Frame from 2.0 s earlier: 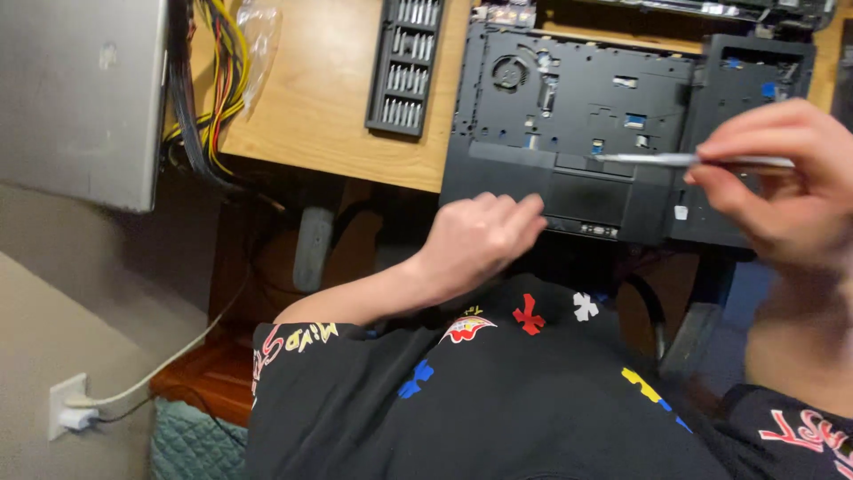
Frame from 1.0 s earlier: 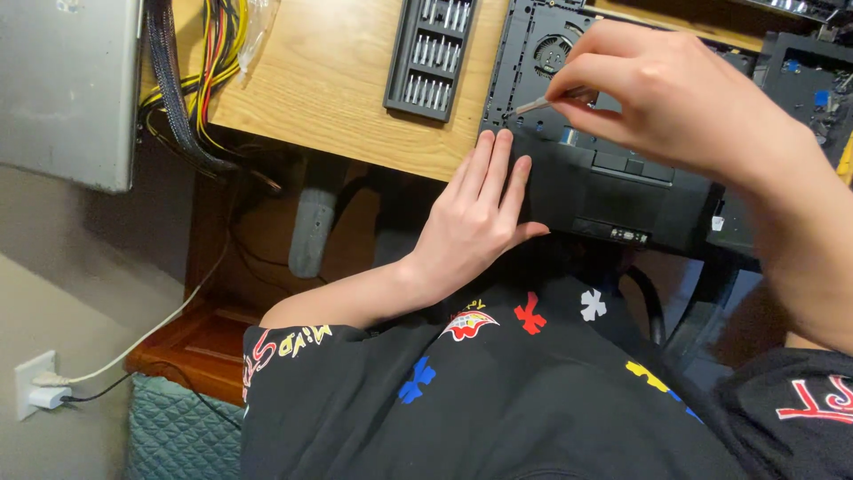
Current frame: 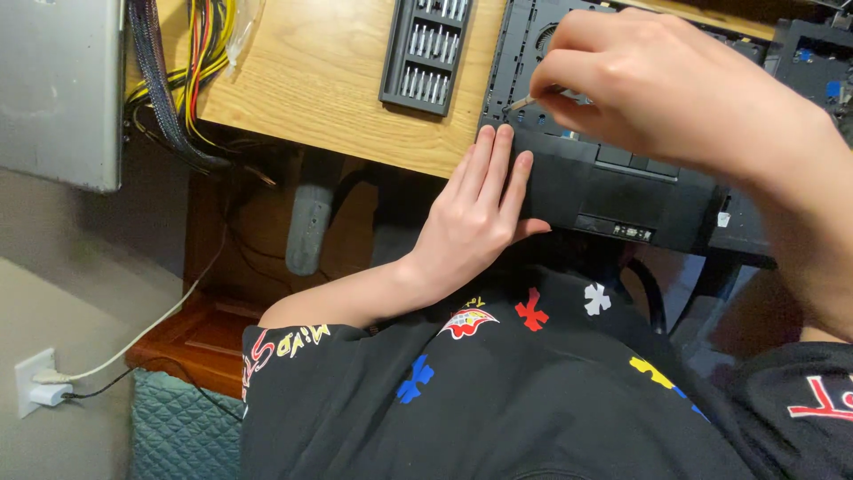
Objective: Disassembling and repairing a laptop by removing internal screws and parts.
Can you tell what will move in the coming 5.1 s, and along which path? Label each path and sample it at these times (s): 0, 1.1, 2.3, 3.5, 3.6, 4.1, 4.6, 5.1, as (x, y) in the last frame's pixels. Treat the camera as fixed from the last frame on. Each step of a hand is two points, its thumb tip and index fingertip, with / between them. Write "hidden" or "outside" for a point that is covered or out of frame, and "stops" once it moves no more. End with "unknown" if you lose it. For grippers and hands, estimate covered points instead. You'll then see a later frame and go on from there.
silver precision screwdriver: (536, 97) (521, 103) hidden hidden hidden hidden (514, 119) (520, 114)
left hand: (544, 224)/(519, 151) (551, 228)/(527, 156) (553, 232)/(528, 161) (548, 232)/(523, 161) (544, 234)/(519, 163) (499, 218)/(520, 164) (504, 222)/(522, 162) (498, 216)/(518, 162)
right hand: (551, 113)/(552, 87) (530, 109)/(537, 75) (514, 98)/(520, 92) (543, 99)/(557, 104) (537, 99)/(551, 101) (522, 120)/(569, 96) (517, 117)/(571, 98) (524, 131)/(549, 96)

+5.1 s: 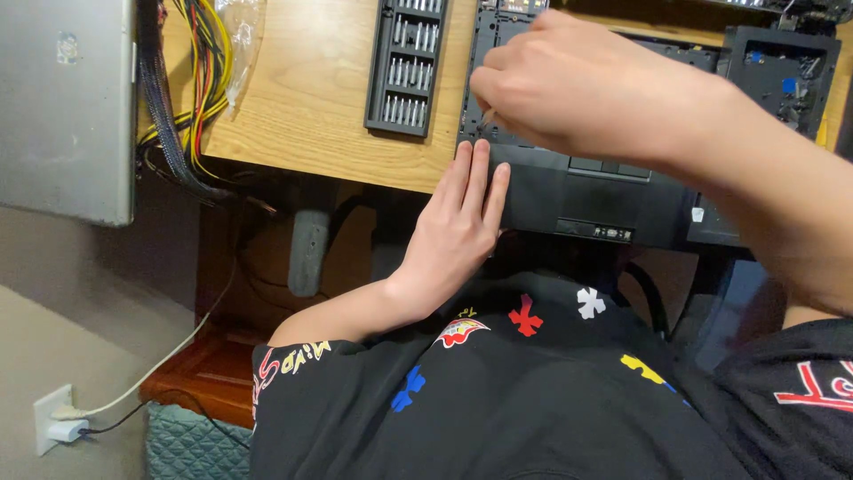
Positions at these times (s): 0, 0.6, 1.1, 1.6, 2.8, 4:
silver precision screwdriver: (488, 117) (493, 114) hidden hidden outside (843, 211)
left hand: (483, 216)/(496, 163) (494, 226)/(501, 163) (496, 231)/(501, 165) (493, 226)/(499, 164) (527, 225)/(517, 161) (765, 153)/(758, 147)
right hand: (493, 132)/(513, 98) (505, 122)/(526, 91) (489, 123)/(524, 98) (500, 118)/(522, 103) outside outside

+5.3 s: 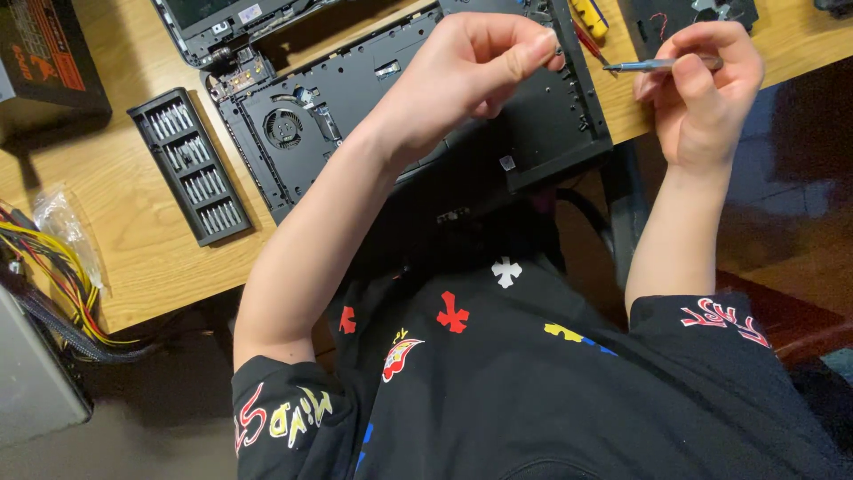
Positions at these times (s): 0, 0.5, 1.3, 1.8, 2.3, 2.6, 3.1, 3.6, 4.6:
silver precision screwdriver: (661, 64) (664, 62) (662, 66) (656, 69) (658, 72) (667, 47) (518, 156) (476, 153) (452, 162)
tiny black screw: hidden hidden hidden hidden hidden (425, 150) (401, 163) (399, 151) (391, 152)
left hand: (550, 46)/(552, 77) (534, 86)/(527, 77) (537, 152)/(559, 131) (549, 148)/(535, 146) (507, 126)/(501, 130) (403, 144)/(433, 166) (380, 159)/(409, 163) (383, 149)/(407, 160) (381, 148)/(390, 141)
right hand: (688, 62)/(683, 51) (689, 57)/(683, 50) (688, 63)/(683, 56) (682, 65)/(671, 62) (682, 63)/(680, 61) (697, 48)/(687, 54) (523, 162)/(545, 136) (483, 147)/(494, 140) (465, 163)/(475, 152)

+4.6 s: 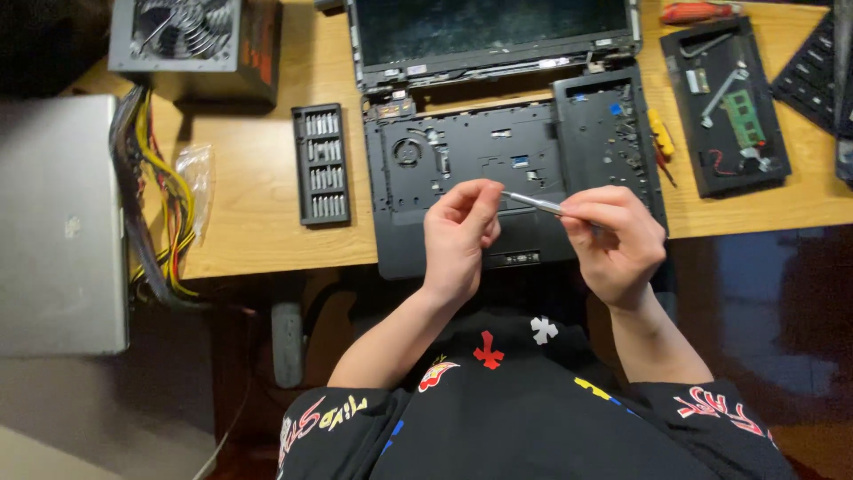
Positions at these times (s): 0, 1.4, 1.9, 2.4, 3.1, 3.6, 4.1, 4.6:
silver precision screwdriver: (553, 208) (469, 180) (458, 187) (438, 195) (440, 190) (441, 186) hidden hidden
tiny black screw: (503, 192) (437, 192) (432, 200) hidden hidden hidden hidden hidden
left hand: (491, 189)/(497, 187) (474, 281)/(448, 232) (478, 282)/(438, 216) (480, 280)/(439, 215) stops
right hand: (563, 211)/(574, 205) (483, 183)/(476, 171) (471, 194)/(463, 182) (451, 200)/(454, 184) (443, 190)/(453, 168) (441, 196)/(454, 170) (447, 200)/(478, 170) (447, 193)/(470, 171)

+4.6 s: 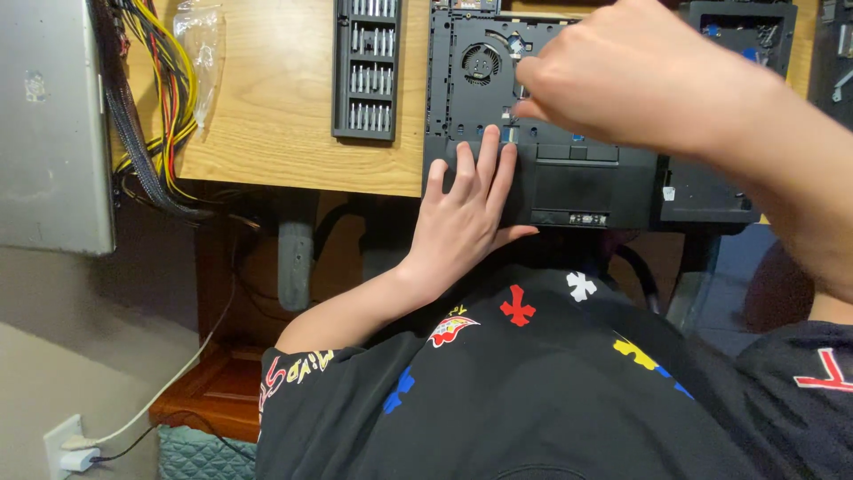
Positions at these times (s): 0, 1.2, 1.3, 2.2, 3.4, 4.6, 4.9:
silver precision screwdriver: hidden hidden (528, 111) hidden (580, 85) (747, 175) (723, 174)
black plastic screw tray: (713, 180) (713, 180) (713, 180) (713, 180) (713, 180) (761, 125) (706, 129)
left hand: (531, 224)/(505, 143) (531, 226)/(506, 144) (531, 227)/(505, 145) (532, 225)/(504, 146) (529, 232)/(508, 148) (668, 123)/(622, 130) (645, 117)/(598, 123)
right hand: (527, 114)/(563, 87) (533, 122)/(570, 91) (535, 120)/(561, 95) (522, 123)/(577, 99) (594, 102)/(615, 83) (775, 167)/(764, 178) (752, 170)/(742, 174)

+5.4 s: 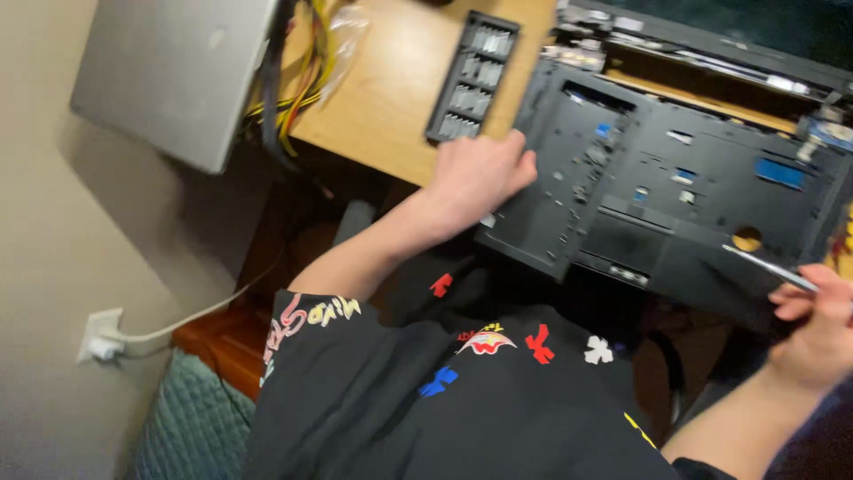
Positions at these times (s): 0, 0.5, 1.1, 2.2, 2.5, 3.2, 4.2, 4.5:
silver precision screwdriver: (786, 275) (819, 252) (839, 291) (820, 287) (818, 289) (811, 290) (809, 288) outside
black plastic screw tray: (565, 173) (392, 87) (403, 90) stops
left hand: (534, 157)/(508, 160) (364, 69)/(346, 73) (461, 340)/(444, 348) unknown
right hand: (830, 300)/(799, 292) (839, 309)/(825, 318) outside outside/(836, 296) (852, 293)/(835, 298) (848, 293)/(828, 298) (844, 293)/(827, 299) outside

